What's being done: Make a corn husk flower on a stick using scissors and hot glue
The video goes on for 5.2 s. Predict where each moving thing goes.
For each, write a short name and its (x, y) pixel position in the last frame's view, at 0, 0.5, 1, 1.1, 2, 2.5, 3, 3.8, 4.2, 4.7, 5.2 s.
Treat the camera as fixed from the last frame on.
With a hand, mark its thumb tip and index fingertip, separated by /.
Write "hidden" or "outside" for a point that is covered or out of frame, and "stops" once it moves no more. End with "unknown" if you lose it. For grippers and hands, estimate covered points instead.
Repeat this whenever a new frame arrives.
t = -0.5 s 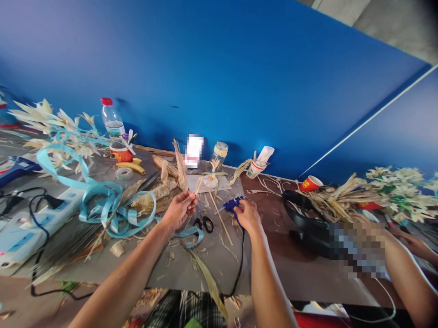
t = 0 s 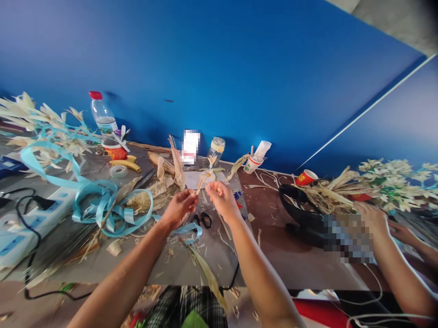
right hand: (207, 187)/(207, 188) (202, 188)/(204, 196) (203, 189)/(206, 197) (203, 189)/(205, 197) (202, 190)/(204, 198) (203, 191)/(201, 194) (201, 193)/(199, 194) (199, 195)/(196, 194) (195, 196)/(196, 193) (200, 192)/(199, 196) (199, 195)/(196, 195)

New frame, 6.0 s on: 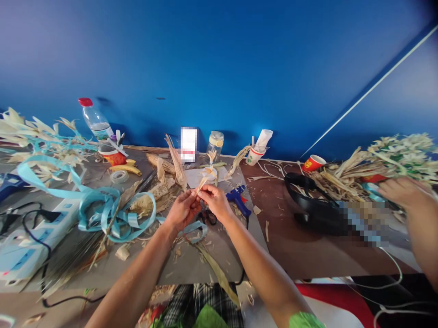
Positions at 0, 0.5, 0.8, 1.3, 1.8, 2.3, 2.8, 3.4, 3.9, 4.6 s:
right hand: (198, 193)/(195, 192) (201, 190)/(200, 194) (200, 190)/(198, 193) (200, 192)/(198, 184) (209, 189)/(207, 185) (198, 191)/(198, 187) (200, 190)/(198, 190) (203, 192)/(200, 186) (204, 188)/(203, 193) (201, 191)/(198, 192)

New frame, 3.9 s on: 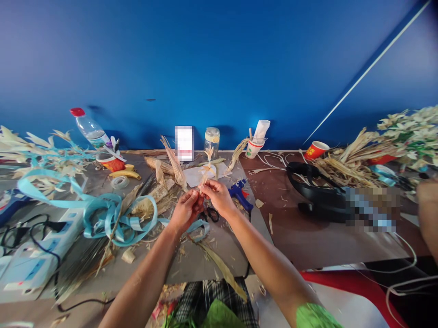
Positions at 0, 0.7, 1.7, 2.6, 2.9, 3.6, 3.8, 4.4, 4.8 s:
right hand: (201, 187)/(201, 192) (198, 190)/(196, 191) (200, 189)/(199, 194) (201, 187)/(200, 189) (204, 185)/(200, 186) (204, 185)/(205, 190) (204, 186)/(206, 190) (205, 181)/(209, 189) (202, 187)/(207, 193)

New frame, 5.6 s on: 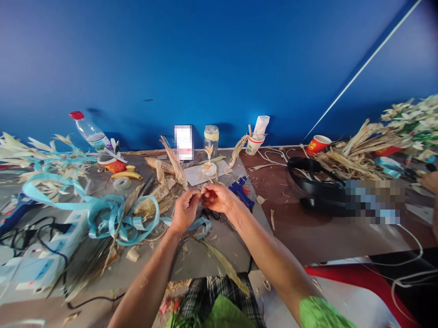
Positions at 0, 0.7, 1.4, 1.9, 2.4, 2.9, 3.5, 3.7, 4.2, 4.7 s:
black-handled scissors: (209, 210) (209, 210) (209, 210) (209, 210) (209, 210) (208, 210) (207, 217) (209, 218) (219, 199) (215, 198)
thin stick with corn husk petal: (203, 191) (205, 189) (190, 182) (189, 182) (187, 179) (188, 179) (192, 180) (193, 179) (189, 181) (190, 185)
left hand: (200, 195)/(202, 196) (201, 195)/(202, 196) (190, 188)/(190, 189) (189, 188)/(190, 189) (184, 186)/(184, 186) (183, 186)/(185, 188) stops
right hand: (203, 187)/(207, 191) (212, 174)/(211, 186) (212, 173)/(207, 184) (207, 178)/(204, 184) (219, 169)/(220, 182) (209, 203)/(211, 202) (208, 218)/(213, 212) (214, 220)/(214, 215) (218, 200)/(215, 191) (215, 201)/(207, 200)

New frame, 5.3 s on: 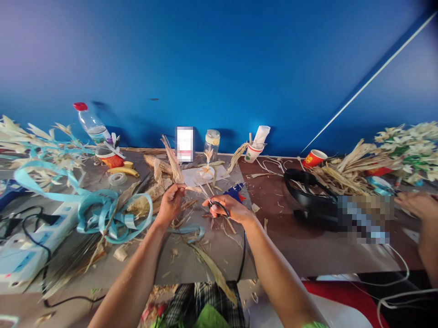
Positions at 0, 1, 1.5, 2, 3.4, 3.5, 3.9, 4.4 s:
black-handled scissors: (213, 203) (214, 204) (213, 204) (212, 208) (206, 201) stops
left hand: (186, 189)/(187, 190) (185, 188)/(187, 192) (184, 189)/(186, 191) (182, 190)/(185, 191) (193, 192)/(193, 192) (194, 192)/(193, 193) (197, 193)/(195, 193) (198, 194)/(196, 194)
right hand: (212, 207)/(203, 206) (211, 209)/(202, 207) (210, 212)/(202, 209) (208, 219)/(206, 215) (200, 205)/(199, 204) (200, 204)/(198, 205) (198, 205)/(197, 206) (198, 204)/(199, 209)

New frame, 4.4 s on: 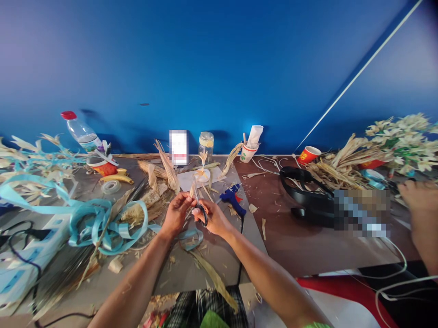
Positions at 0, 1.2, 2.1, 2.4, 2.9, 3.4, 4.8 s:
black-handled scissors: (198, 206) (203, 204) (205, 202) (200, 207) (195, 210) (192, 215) (190, 216)
thin stick with corn husk petal: (192, 190) (193, 191) (176, 187) (175, 186) (169, 188) (174, 188) (188, 186)
left hand: (193, 199)/(192, 198) (193, 199)/(193, 199) (181, 194)/(181, 196) (178, 193)/(178, 196) (171, 194)/(172, 196) (168, 194)/(172, 195) (185, 197)/(188, 198)
right hand: (193, 210)/(195, 214) (196, 205)/(195, 209) (197, 206)/(203, 200) (196, 214)/(205, 205) (197, 214)/(204, 209) (192, 217)/(196, 203) (192, 183)/(196, 184)

